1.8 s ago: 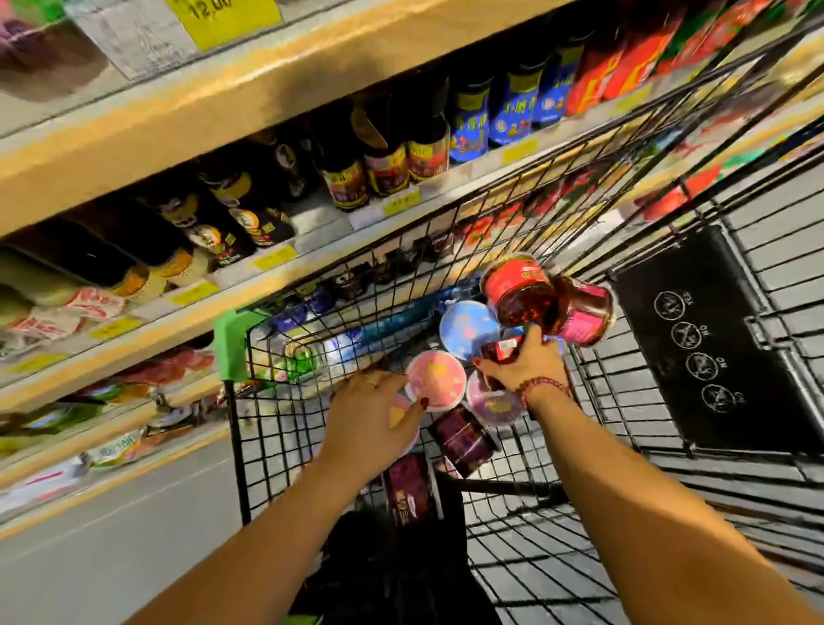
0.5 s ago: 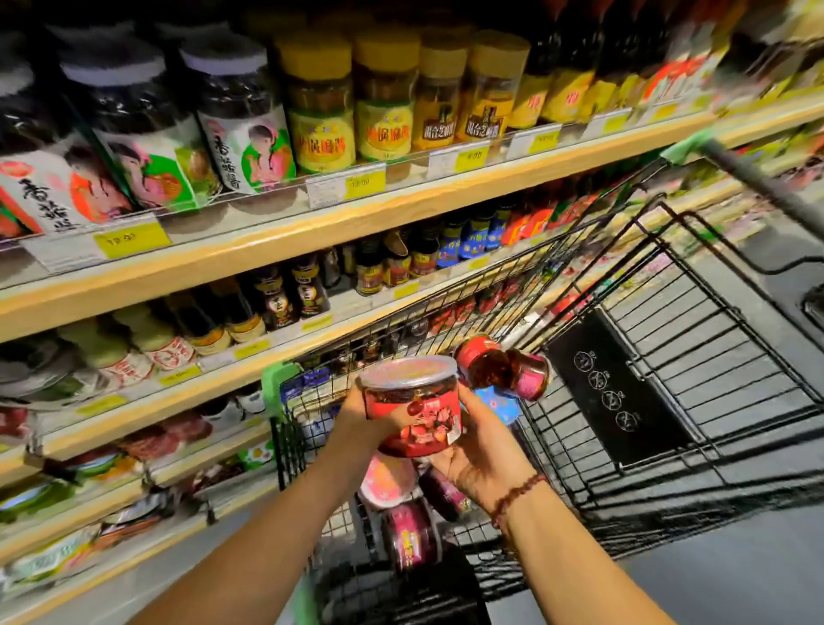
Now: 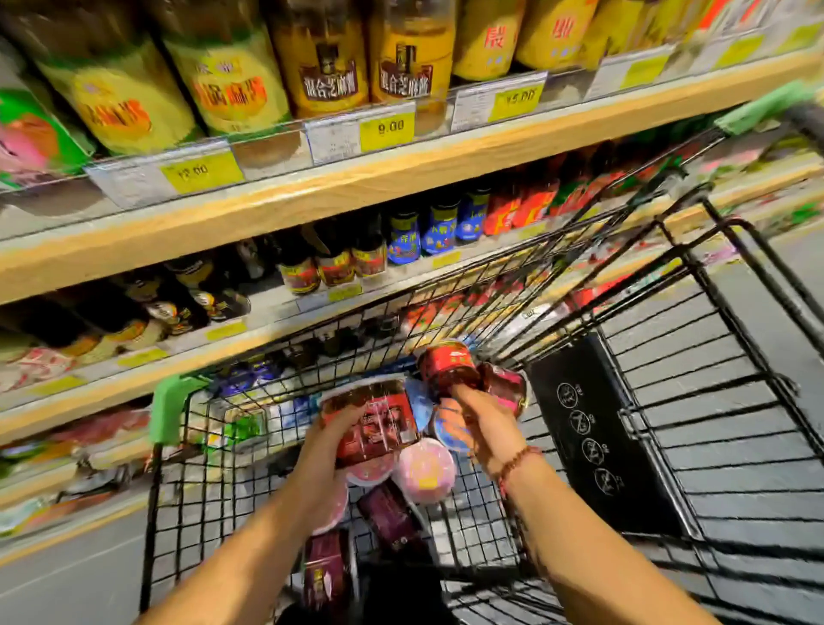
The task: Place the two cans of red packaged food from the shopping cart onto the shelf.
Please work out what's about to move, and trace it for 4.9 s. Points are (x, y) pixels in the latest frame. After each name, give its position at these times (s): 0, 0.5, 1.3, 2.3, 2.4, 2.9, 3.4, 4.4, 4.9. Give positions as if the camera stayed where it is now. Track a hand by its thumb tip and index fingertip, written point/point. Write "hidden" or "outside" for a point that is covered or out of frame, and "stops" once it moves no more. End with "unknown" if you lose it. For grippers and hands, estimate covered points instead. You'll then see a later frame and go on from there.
red-label can with clear lid: (369, 420) (326, 416) (293, 447) outside outside hidden hidden hidden hidden
red-label can with clear lid: (449, 369) (448, 371) (420, 394) outside outside hidden hidden hidden hidden
left hand: (370, 412)/(376, 406) (332, 416)/(328, 410) (297, 437)/(298, 428) outside unknown
right hand: (446, 387)/(457, 407) (442, 355)/(454, 360) (398, 398)/(415, 399) outside outside unknown

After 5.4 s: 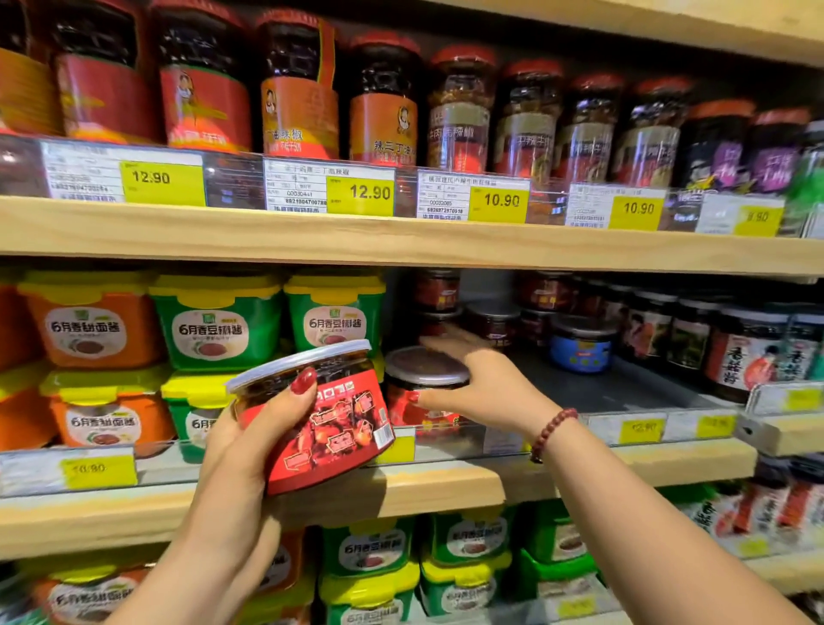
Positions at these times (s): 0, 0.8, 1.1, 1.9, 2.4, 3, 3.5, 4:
red-label can with clear lid: (314, 415) (397, 369) (450, 344) (457, 334) (456, 334) (454, 334) (453, 334) (441, 323)
red-label can with clear lid: (426, 390) (480, 415) stops
left hand: (310, 400)/(295, 394) (425, 344)/(388, 324) (466, 322)/(427, 316) (440, 361)/(419, 312) (449, 379)/(421, 329) (448, 378)/(418, 332) (435, 386)/(418, 361) (417, 368)/(406, 360)
right hand: (414, 397)/(421, 341) (484, 377)/(476, 344) (484, 377)/(487, 318) (454, 355)/(461, 322) (470, 355)/(474, 316) (471, 356)/(465, 324) (456, 386)/(470, 323) (443, 376)/(455, 320)

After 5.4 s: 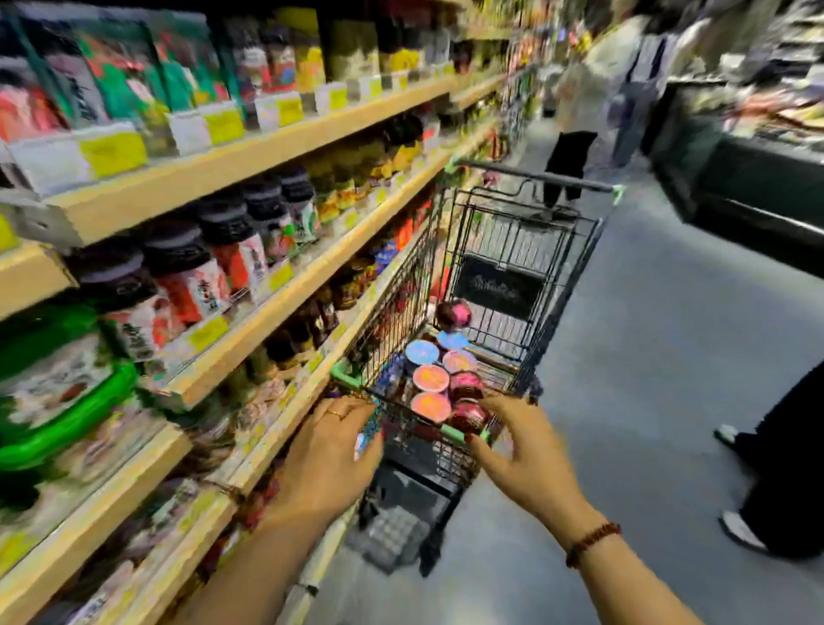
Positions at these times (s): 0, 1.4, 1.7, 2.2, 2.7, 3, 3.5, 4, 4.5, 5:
red-label can with clear lid: (430, 408) (430, 408) (430, 408) (430, 411) (430, 410) (434, 378) (441, 324) (414, 351) (394, 362) (394, 365)
left hand: (378, 430)/(373, 419) (415, 352)/(404, 347) (417, 374)/(407, 374) (421, 405)/(409, 406) (418, 401)/(418, 402) (422, 369)/(420, 372) (434, 316)/(432, 308) (412, 333)/(408, 339) (390, 345)/(387, 356) (390, 347)/(388, 361)
right hand: (472, 441)/(475, 413) (447, 351)/(450, 345) (436, 381)/(444, 379) (431, 392)/(439, 399) (433, 390)/(436, 395) (435, 366)/(436, 358) (444, 321)/(440, 320) (433, 342)/(424, 346) (426, 368)/(429, 390) (427, 366)/(432, 384)

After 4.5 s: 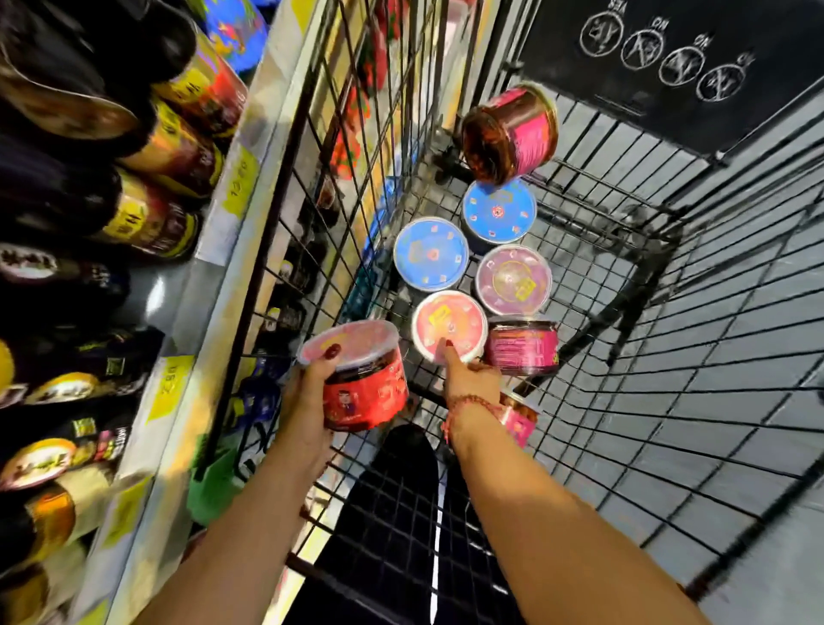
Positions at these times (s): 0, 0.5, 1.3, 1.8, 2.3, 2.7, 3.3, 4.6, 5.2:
red-label can with clear lid: (357, 375) (359, 366) (361, 362) (353, 365) (446, 535) hidden hidden hidden hidden
red-label can with clear lid: (449, 327) (449, 325) (461, 346) (507, 345) (758, 417) hidden hidden hidden hidden
left hand: (336, 358)/(340, 338) (340, 345)/(348, 335) (336, 344)/(351, 329) (315, 344)/(353, 298) (399, 522)/(413, 336) unknown
right hand: (436, 330)/(445, 366) (440, 312)/(450, 325) (457, 341)/(457, 343) (541, 336)/(513, 322) outside/(678, 306) unknown

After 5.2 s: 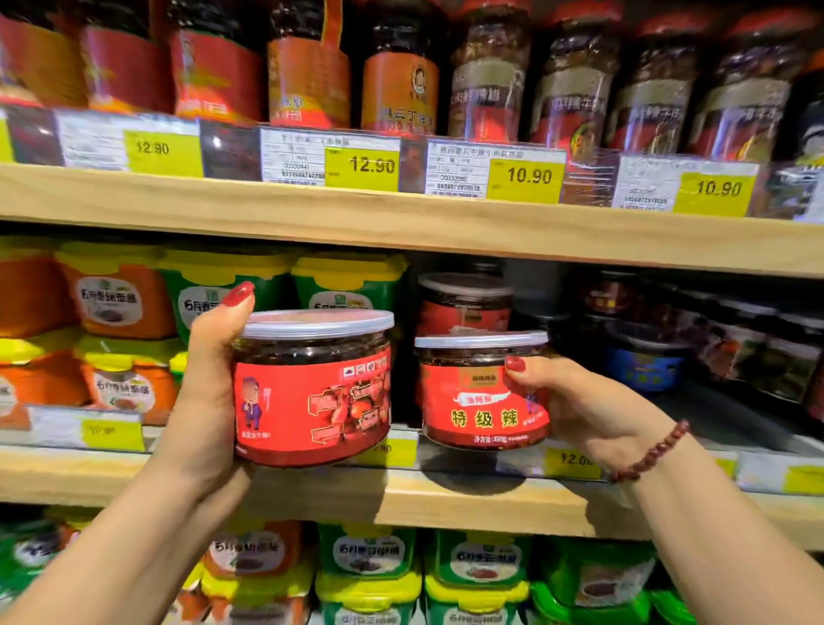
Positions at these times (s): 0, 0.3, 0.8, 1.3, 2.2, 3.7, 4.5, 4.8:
red-label can with clear lid: (313, 387) (308, 378) (308, 384) (341, 384) (490, 330) (467, 333) (471, 337) hidden
red-label can with clear lid: (483, 389) (470, 377) (463, 398) (461, 404) (466, 420) (466, 420) (466, 420) hidden
left hand: (254, 287)/(333, 338) (254, 297)/(340, 324) (253, 294)/(333, 319) (288, 292)/(363, 322) (470, 275)/(467, 293) (432, 363)/(420, 308) (624, 503)/(628, 444) outside
right hand: (502, 391)/(474, 371) (485, 366)/(470, 362) (475, 406)/(456, 391) (469, 420)/(450, 403) (485, 370)/(475, 318) (468, 384)/(495, 309) (727, 555)/(725, 495) outside

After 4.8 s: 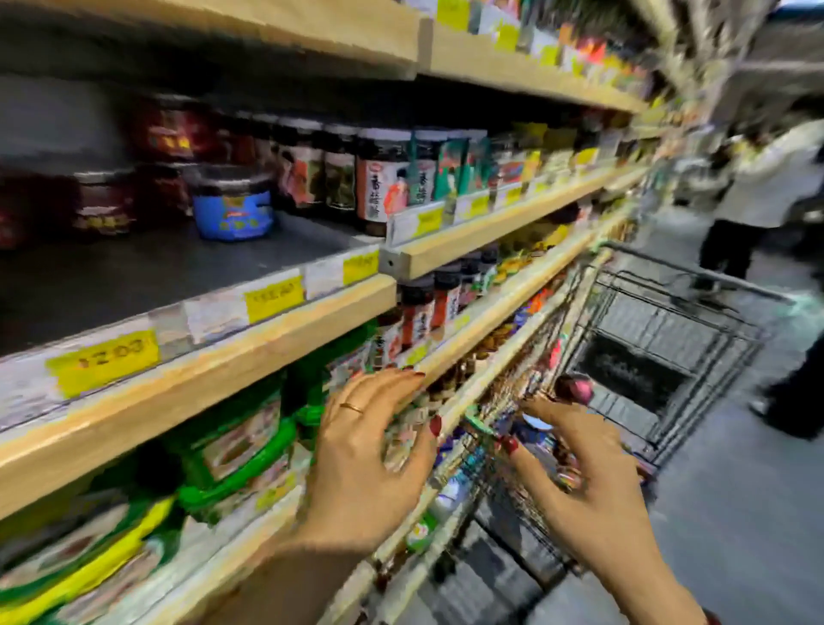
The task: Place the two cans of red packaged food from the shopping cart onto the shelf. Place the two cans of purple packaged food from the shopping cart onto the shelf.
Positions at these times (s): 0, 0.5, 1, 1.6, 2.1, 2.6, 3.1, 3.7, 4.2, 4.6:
purple-label can: hidden (582, 466) (582, 466) (582, 466) (582, 465) (578, 485) (577, 458) (531, 459) (512, 473) (515, 467)
purple-label can: hidden (568, 491) (568, 491) (568, 491) (568, 491) (568, 491) (568, 491) (568, 491) (564, 490) (573, 464)
left hand: (426, 421)/(425, 377) (573, 443)/(569, 417) (575, 411)/(579, 391) (574, 397)/(569, 388) (564, 427)/(552, 417) (548, 444)/(539, 435) (578, 419)/(569, 428) (558, 421)/(535, 431) (535, 434)/(516, 448) (536, 427)/(517, 442)
right hand: (514, 449)/(509, 411) (657, 492)/(659, 463) (640, 443)/(647, 424) (609, 420)/(613, 415) (586, 439)/(596, 442) (569, 464)/(584, 461) (566, 427)/(588, 438) (557, 449)/(566, 449) (547, 473)/(564, 495) (565, 451)/(573, 473)

